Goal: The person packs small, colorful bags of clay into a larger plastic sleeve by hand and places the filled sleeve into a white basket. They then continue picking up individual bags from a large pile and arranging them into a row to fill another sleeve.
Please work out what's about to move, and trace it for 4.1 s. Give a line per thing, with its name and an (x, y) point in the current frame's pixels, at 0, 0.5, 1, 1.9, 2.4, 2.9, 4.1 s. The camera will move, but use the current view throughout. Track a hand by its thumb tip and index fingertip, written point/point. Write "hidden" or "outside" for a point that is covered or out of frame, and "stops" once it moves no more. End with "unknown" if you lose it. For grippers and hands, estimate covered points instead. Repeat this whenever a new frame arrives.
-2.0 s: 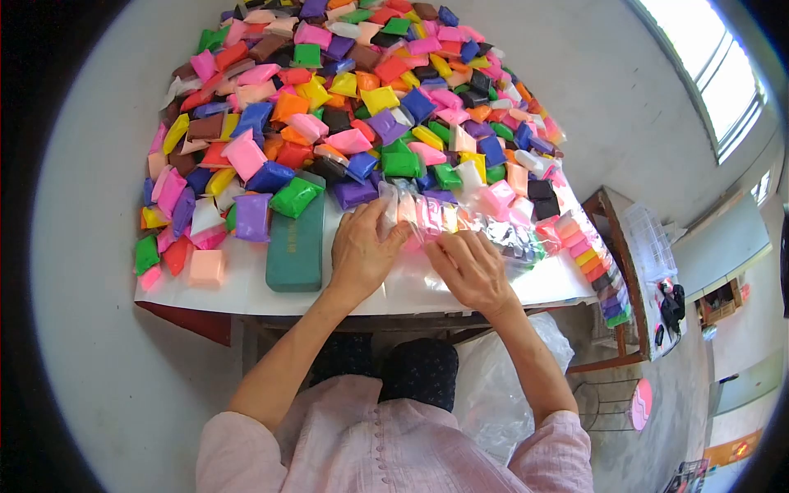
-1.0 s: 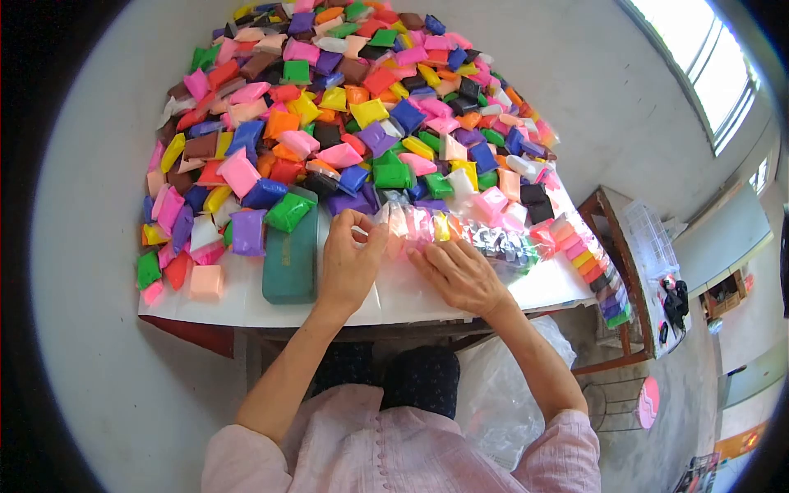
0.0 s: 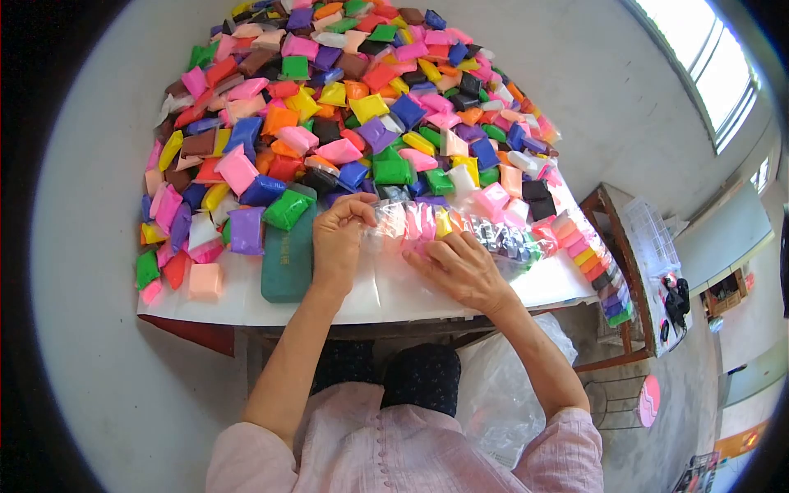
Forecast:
clear plastic sleeve filled with clay bags: (456, 230) (457, 232) (456, 226) (462, 230) (467, 258) (469, 265) (463, 246)
left hand: (366, 224)/(375, 220) (387, 241)/(371, 220) (387, 233)/(379, 184) (419, 248)/(447, 182) (413, 270)/(432, 222) (418, 284)/(454, 239) (439, 245)/(442, 216)
right hand: (433, 272)/(409, 254) (434, 274)/(415, 251) (440, 267)/(426, 247) (439, 245)/(455, 189) (501, 282)/(512, 227) (505, 269)/(510, 232) (486, 237)/(505, 234)

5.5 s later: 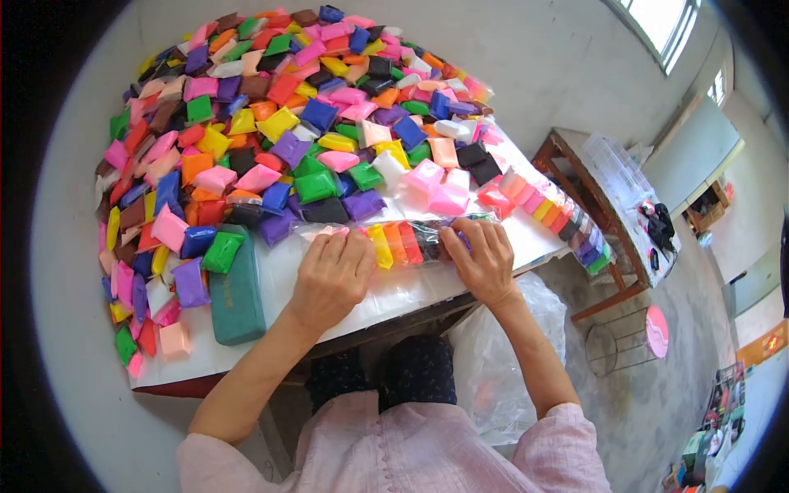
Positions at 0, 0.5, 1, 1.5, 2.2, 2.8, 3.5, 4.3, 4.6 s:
clear plastic sleeve filled with clay bags: (401, 244) (398, 243) (402, 247) (409, 251) (416, 251) (416, 258) (407, 251) stops
left hand: (360, 262)/(364, 240) (367, 268)/(381, 238) (369, 286)/(381, 252) (421, 272)/(418, 223) (415, 276)/(419, 226) (416, 281)/(424, 224) (355, 276)/(312, 216) (345, 276)/(312, 219) (341, 275)/(310, 218)
right hand: (448, 241)/(448, 230) (451, 250)/(431, 233) (455, 264)/(432, 245) (467, 290)/(453, 268) (469, 259)/(504, 203) (497, 274)/(534, 195) (462, 255)/(504, 188) (409, 272)/(428, 189) (444, 267)/(466, 193)

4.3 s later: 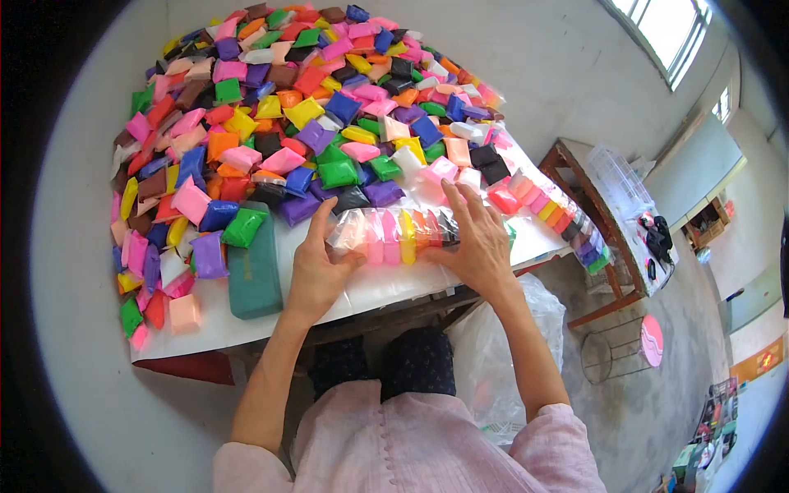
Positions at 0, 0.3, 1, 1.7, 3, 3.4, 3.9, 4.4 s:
clear plastic sleeve filled with clay bags: (420, 234) (423, 238) (418, 234) (416, 234) (419, 235) (420, 233) (426, 233) (445, 233)
left hand: (365, 256)/(337, 201) (360, 256)/(335, 200) (346, 254)/(324, 225) (335, 254)/(329, 257) (349, 248)/(338, 253) (343, 250)/(321, 231) (374, 251)/(370, 206) (399, 251)/(405, 173)
right hand: (424, 257)/(448, 181) (457, 255)/(481, 187) (378, 257)/(386, 181) (376, 264)/(391, 187) (376, 244)/(387, 194) (406, 254)/(415, 186) (449, 250)/(464, 184) (515, 255)/(546, 226)

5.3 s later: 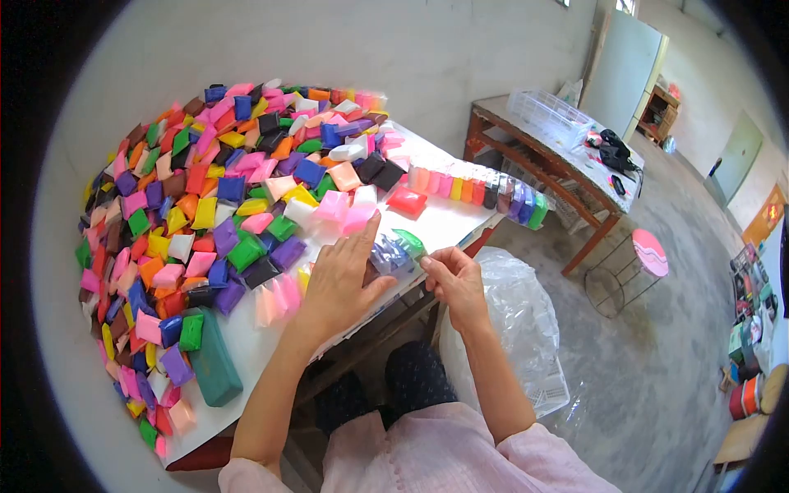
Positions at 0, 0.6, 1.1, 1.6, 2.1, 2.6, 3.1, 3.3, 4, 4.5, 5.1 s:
clear plastic sleeve filled with clay bags: (343, 271) (341, 274) (342, 274) (342, 274) (334, 270) (325, 277) (325, 280) (326, 279) (345, 285) (336, 296) (334, 296)
left hand: (391, 280)/(375, 214) (397, 274)/(371, 234) (387, 274)/(375, 235) (371, 281)/(365, 236) (351, 290)/(332, 246) (294, 313)/(285, 269) (276, 323)/(254, 281) (273, 322)/(254, 288) (264, 319)/(241, 291) (294, 348)/(286, 304) (299, 344)/(299, 310)
right hand: (422, 257)/(425, 259) (416, 259)/(424, 262) (432, 260)/(451, 211) (414, 263)/(392, 231) (371, 270)/(363, 233) (387, 261)/(368, 236) (304, 308)/(293, 252) (350, 277)/(340, 231) (404, 220)/(397, 203) (377, 308)/(356, 277) (368, 308)/(344, 293)

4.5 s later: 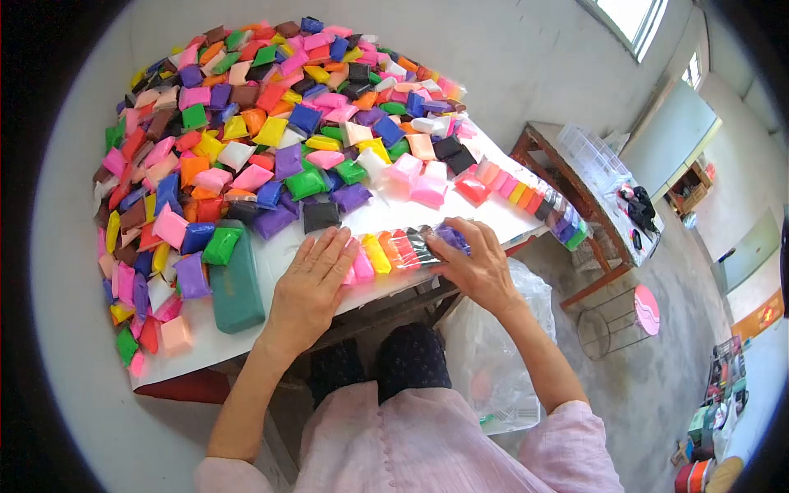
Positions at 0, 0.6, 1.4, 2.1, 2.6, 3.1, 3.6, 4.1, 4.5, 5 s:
clear plastic sleeve filled with clay bags: (394, 251) (399, 250) (414, 258) (458, 310) (573, 360) (586, 436) (541, 437) (506, 397) (490, 402) (490, 402)
large translucent plastic bag: (493, 345) (493, 345) (493, 345) (493, 345) (493, 345) (493, 345) (543, 340) (550, 334) (541, 331) (540, 331)
left hand: (341, 290)/(355, 242) (351, 287)/(367, 252) (391, 283)/(409, 239) (386, 312)/(442, 279) (512, 323)/(550, 342) (490, 454)/(491, 442) (481, 383)/(493, 362) (483, 379)/(495, 355) (477, 385)/(491, 362) (491, 383)/(501, 362)
right hand: (434, 274)/(431, 238) (432, 270)/(418, 248) (417, 287)/(404, 222) (451, 345)/(476, 315) (516, 397)/(568, 366) (558, 454)/(569, 453) (519, 448)/(529, 447) (486, 412)/(501, 403) (473, 424)/(485, 415) (474, 464)/(479, 461)

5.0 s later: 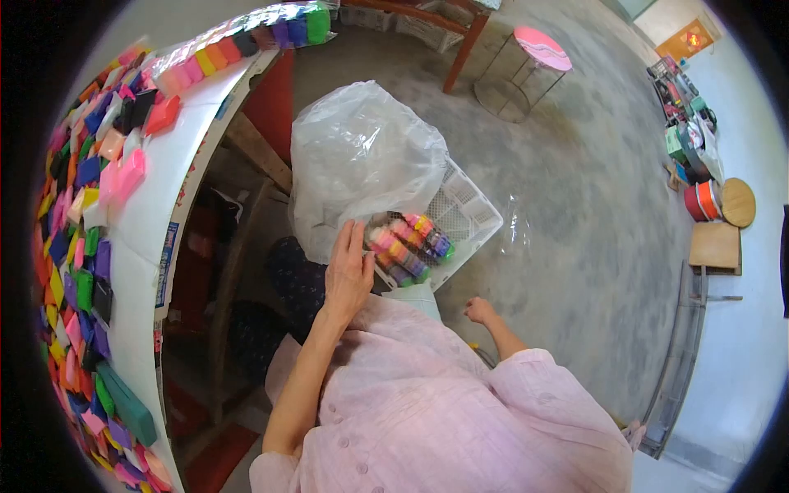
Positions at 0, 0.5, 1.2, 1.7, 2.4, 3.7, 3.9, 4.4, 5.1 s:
small white clay bag: (59, 336) (59, 336) (59, 336) (60, 346) (127, 355) (126, 332) (126, 333) (127, 343) (130, 388)
large translucent plastic bag: (364, 160) (313, 187) stops
left hand: (369, 256)/(360, 225) (388, 302)/(394, 273) (138, 415)/(115, 410) (137, 415)/(117, 412) (141, 393)/(119, 386) (136, 362)/(130, 364) (134, 363)/(130, 364) (137, 375)/(133, 378) (135, 421)/(126, 419)
right hand: (463, 313)/(467, 305) (461, 223)/(466, 206) (120, 353)/(110, 351) unknown

